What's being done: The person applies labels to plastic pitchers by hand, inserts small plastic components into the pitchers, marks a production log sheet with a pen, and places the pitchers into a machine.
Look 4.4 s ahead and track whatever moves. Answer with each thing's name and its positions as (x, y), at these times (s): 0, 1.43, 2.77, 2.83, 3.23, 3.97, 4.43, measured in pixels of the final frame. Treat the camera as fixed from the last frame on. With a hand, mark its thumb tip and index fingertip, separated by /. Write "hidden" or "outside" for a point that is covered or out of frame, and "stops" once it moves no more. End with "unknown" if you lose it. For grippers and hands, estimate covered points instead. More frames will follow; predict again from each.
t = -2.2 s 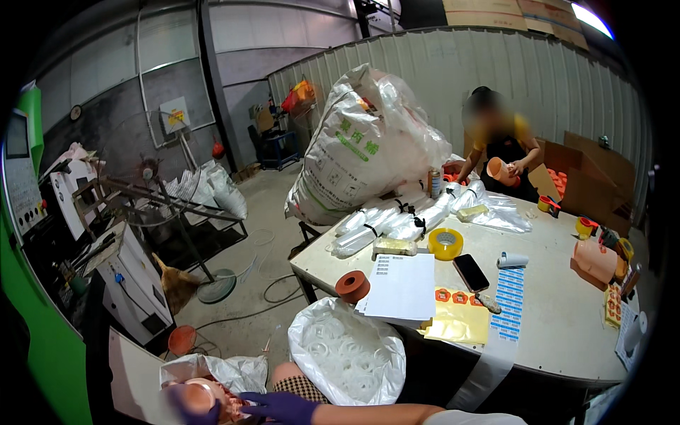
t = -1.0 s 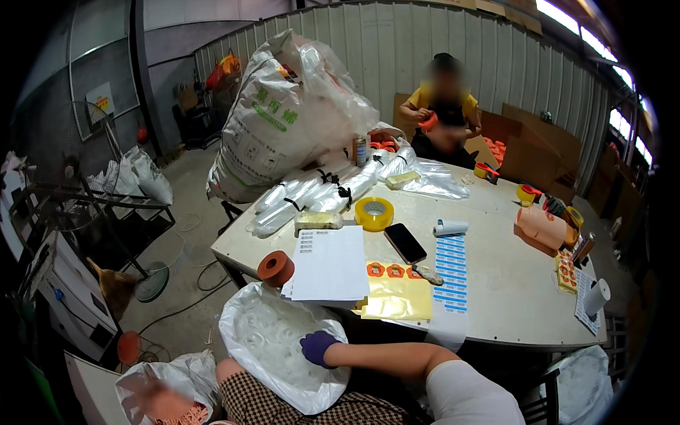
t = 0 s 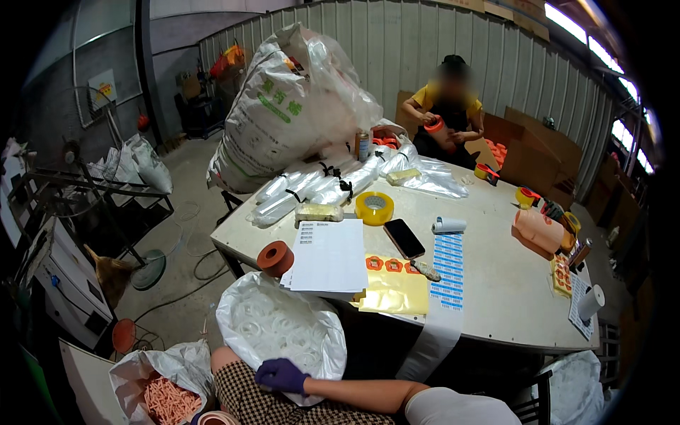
pink plastic pitcher: (216, 420) hidden (297, 367) (295, 370) (300, 371) (300, 376) (246, 382)
small blue label: hidden hidden (446, 302) (441, 302) (394, 319) (289, 343) (305, 353)
left hand: outside/(212, 421) outside/(199, 411) (323, 418)/(345, 415) (322, 420)/(345, 416) (329, 417)/(348, 412) outside/(349, 419) (214, 386)/(209, 366)
right hand: (263, 384)/(255, 380) outside/(211, 422) (443, 308)/(447, 302) (443, 308)/(446, 303) (449, 303)/(453, 298) (286, 340)/(291, 336) (309, 353)/(305, 339)

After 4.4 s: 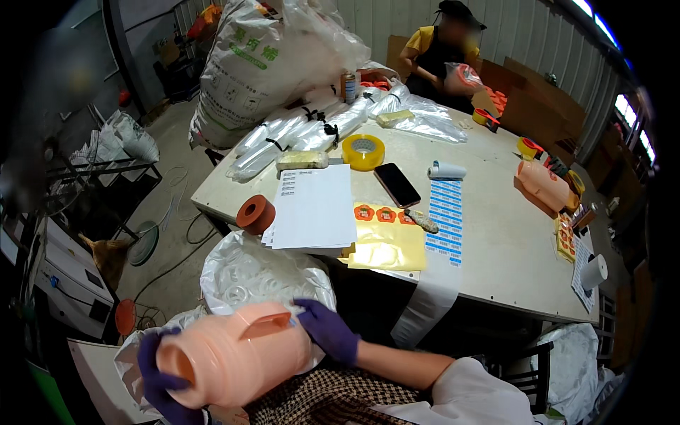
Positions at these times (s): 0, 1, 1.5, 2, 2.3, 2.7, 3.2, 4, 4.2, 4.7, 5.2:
pink plastic pitcher: (236, 355) (300, 344) (316, 341) (317, 347) (317, 347) (317, 347) (317, 347) (317, 347) (317, 347) (306, 343) (311, 340)
empty yellow backing sheet: (388, 245) (404, 392) hidden hidden hidden hidden hidden hidden hidden hidden hidden
worn utility knife: (422, 221) (422, 221) (422, 221) (422, 221) (422, 221) hidden hidden (453, 172) hidden hidden hidden
orange flower-shaped sticker: (406, 218) (406, 218) (406, 218) (406, 218) (406, 218) (406, 218) (406, 218) (409, 223) (411, 225) (304, 345) (310, 346)
left hand: (197, 367)/(191, 345) (267, 307)/(274, 301) (283, 300)/(278, 281) (345, 251)/(349, 243) (357, 248)/(367, 240) (376, 274)/(377, 247) (399, 263)/(400, 247) (403, 264)/(405, 246) (339, 255)/(352, 254) (307, 339)/(301, 337) (301, 325)/(279, 308)
right hand: (301, 318)/(297, 301) (413, 358)/(406, 354) (465, 333)/(470, 327) (390, 253)/(384, 238) (366, 213)/(367, 205) (405, 219)/(400, 206) (431, 231)/(427, 217) (455, 193)/(449, 186) (427, 262)/(420, 242) (337, 361)/(317, 349) (354, 365)/(333, 349)

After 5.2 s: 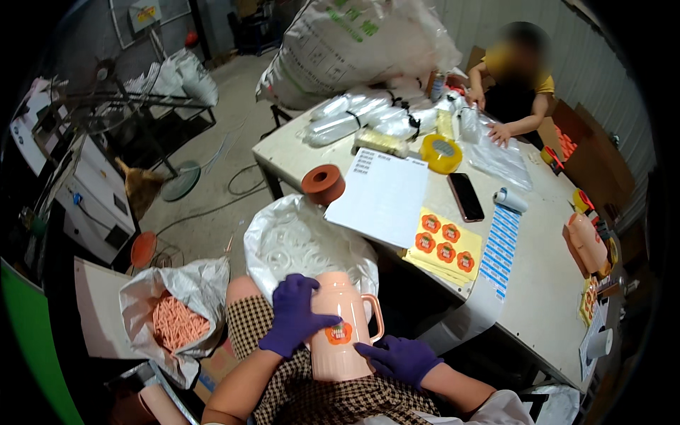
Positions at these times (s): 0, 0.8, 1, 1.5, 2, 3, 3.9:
pink plastic pitcher: (340, 326) (328, 338) (337, 336) (317, 341) (325, 337) (336, 340) (322, 334)
orange flower-shaped sticker: (339, 333) (360, 345) (367, 340) (350, 347) (356, 341) hidden (348, 331)
small barcode label: (355, 182) (355, 182) (355, 182) (366, 168) (358, 208) (330, 328) (284, 330)
left hand: (334, 309)/(317, 286) (323, 287)/(318, 280) (331, 283)/(325, 274) (305, 277)/(304, 277) (315, 279)/(309, 283) (325, 278)/(323, 278) (267, 277)/(271, 271)
right hand: (375, 362)/(360, 341) (360, 183)/(362, 186) (363, 181)/(365, 181) (365, 174)/(366, 167) (365, 180)/(370, 180) (354, 342)/(341, 328) (410, 294)/(421, 251)

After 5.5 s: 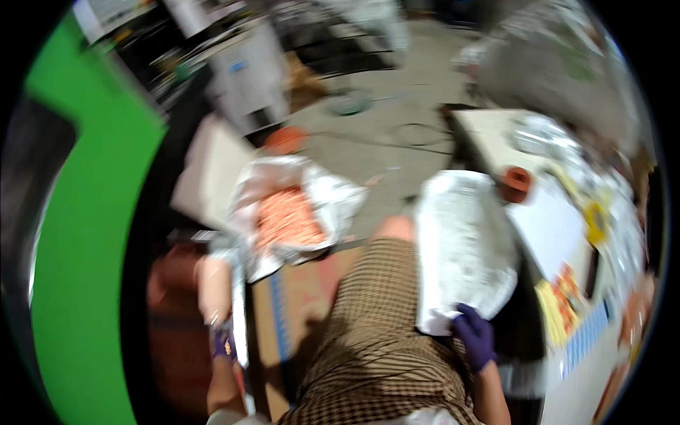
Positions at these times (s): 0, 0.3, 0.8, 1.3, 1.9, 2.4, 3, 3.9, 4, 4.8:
pink plastic pitcher: (215, 288) (305, 255) (332, 315) (342, 304) (314, 254) (348, 296) (349, 294) (356, 297) (355, 297) (508, 316)
left hand: (232, 324)/(234, 321) (237, 279)/(231, 274) (307, 319)/(283, 283) (335, 315)/(319, 284) (302, 264)/(263, 229) (330, 300)/(300, 252) (339, 311)/(301, 254) (359, 317)/(347, 279) (358, 318)/(346, 279) (425, 348)/(437, 352)
right hand: (459, 322)/(459, 309) (425, 326)/(420, 309) (351, 337)/(338, 316) (330, 328)/(321, 310) (471, 248)/(471, 242) (372, 307)/(368, 288) (340, 321)/(330, 308) (335, 302)/(328, 295) (334, 302)/(329, 294) (556, 376)/(566, 375)

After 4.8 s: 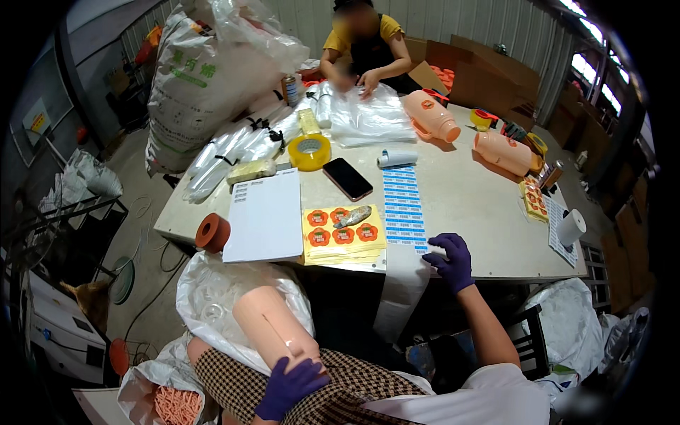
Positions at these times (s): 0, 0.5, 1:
small blue label: (422, 250) (417, 257) (253, 307)
left hand: (311, 382)/(318, 375) (313, 382)/(332, 371) (310, 382)/(328, 368)
right hand: (424, 255)/(429, 243) (410, 267)/(414, 262) (252, 303)/(256, 300)

